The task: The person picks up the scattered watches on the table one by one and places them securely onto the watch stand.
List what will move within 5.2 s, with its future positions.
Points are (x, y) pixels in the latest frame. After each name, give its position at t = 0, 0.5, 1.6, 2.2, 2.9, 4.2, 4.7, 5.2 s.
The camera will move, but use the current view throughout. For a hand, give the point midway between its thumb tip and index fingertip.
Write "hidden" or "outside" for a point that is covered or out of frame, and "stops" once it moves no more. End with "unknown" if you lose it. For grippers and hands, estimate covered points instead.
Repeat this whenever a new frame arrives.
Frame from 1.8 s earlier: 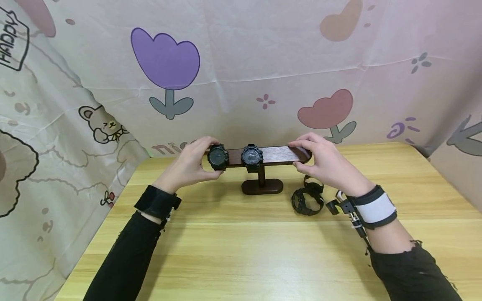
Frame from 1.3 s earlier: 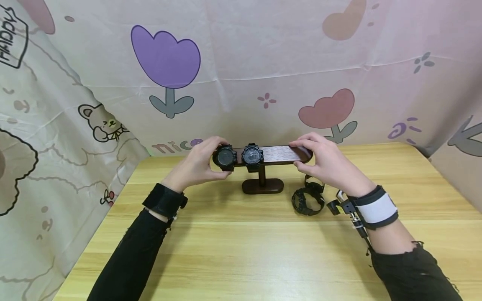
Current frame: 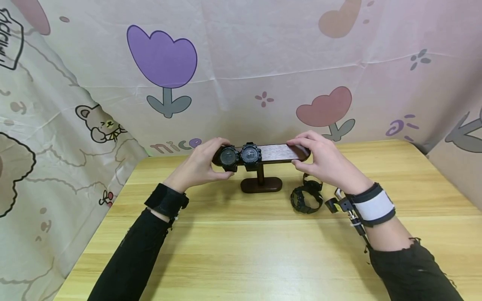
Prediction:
left hand: (235, 160) (235, 160) (221, 163) (239, 182) (262, 210) (273, 230) stops
right hand: (295, 153) (296, 153) (303, 159) (313, 171) (307, 195) (302, 202) stops

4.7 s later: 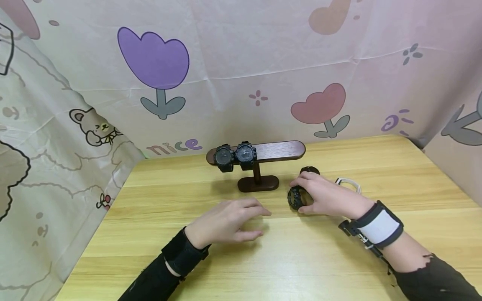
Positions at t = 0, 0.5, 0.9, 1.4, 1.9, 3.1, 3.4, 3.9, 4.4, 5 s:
chunky black digital watch: (297, 197) (298, 198) (298, 197) (297, 196) (294, 195) (282, 194) (283, 196) (286, 196) (288, 192) (294, 184)
left hand: (270, 228) (270, 228) (269, 228) (268, 226) (265, 221) (270, 209) (271, 209) (273, 210) (260, 199) (215, 165)
right hand: (298, 201) (300, 201) (301, 200) (300, 198) (297, 198) (286, 198) (285, 199) (286, 199) (288, 197) (296, 187)

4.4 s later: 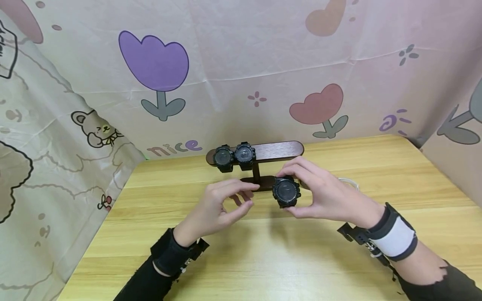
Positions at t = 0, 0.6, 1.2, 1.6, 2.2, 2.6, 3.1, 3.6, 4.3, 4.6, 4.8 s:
chunky black digital watch: (286, 191) (292, 183) (304, 172) (308, 167) (321, 161) (321, 153) (308, 149) (298, 147) (279, 150) (271, 150) (268, 151)
left hand: (259, 198) (214, 166) (208, 159) (212, 160) stops
right hand: (287, 196) (294, 187) (305, 175) (310, 171) (323, 165) (324, 157) (311, 152) (300, 149) (281, 153) (272, 153) (269, 154)

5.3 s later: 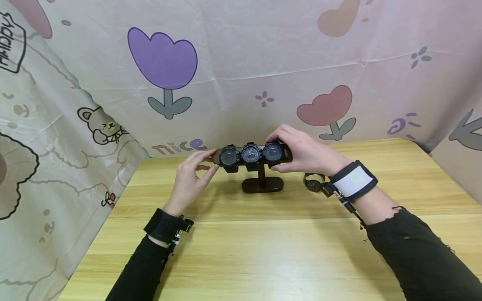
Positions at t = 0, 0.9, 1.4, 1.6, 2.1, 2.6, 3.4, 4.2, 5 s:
right hand: (274, 156) (274, 157) (274, 156) (275, 156) (284, 153) (296, 156) (309, 156) (318, 178) (319, 184)

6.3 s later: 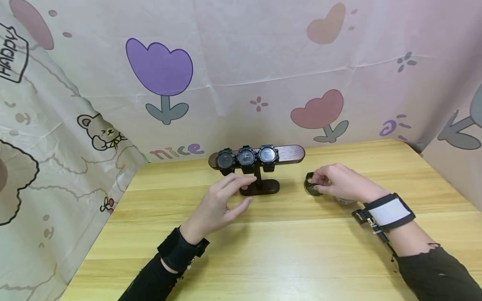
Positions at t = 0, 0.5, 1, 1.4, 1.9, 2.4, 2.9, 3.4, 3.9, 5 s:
slim black analog watch: (313, 186) (310, 188) (295, 197) (283, 204) (271, 193) (264, 197) (263, 196) (264, 196) (266, 196) (269, 195)
left hand: (258, 191) (260, 194) (263, 197) (268, 204) stops
right hand: (319, 189) (317, 190) (303, 198) (290, 204) (279, 193) (274, 197) stops

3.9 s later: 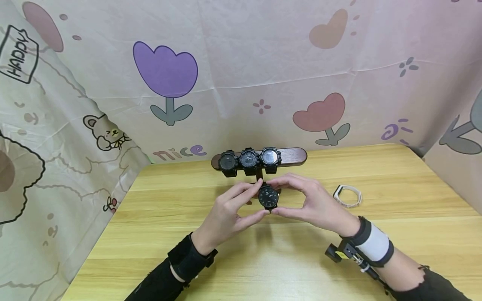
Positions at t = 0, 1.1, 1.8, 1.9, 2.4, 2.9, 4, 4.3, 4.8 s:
slim black analog watch: (268, 196) (271, 196) (278, 191) (280, 188) (296, 174) (303, 167) (320, 154) (318, 152) (308, 152)
left hand: (268, 199) (269, 201) (261, 193) (257, 189) (229, 169) (215, 162) unknown
right hand: (275, 199) (275, 200) (282, 193) (284, 190) (301, 176) (309, 169) (326, 156) (323, 153) (314, 152)

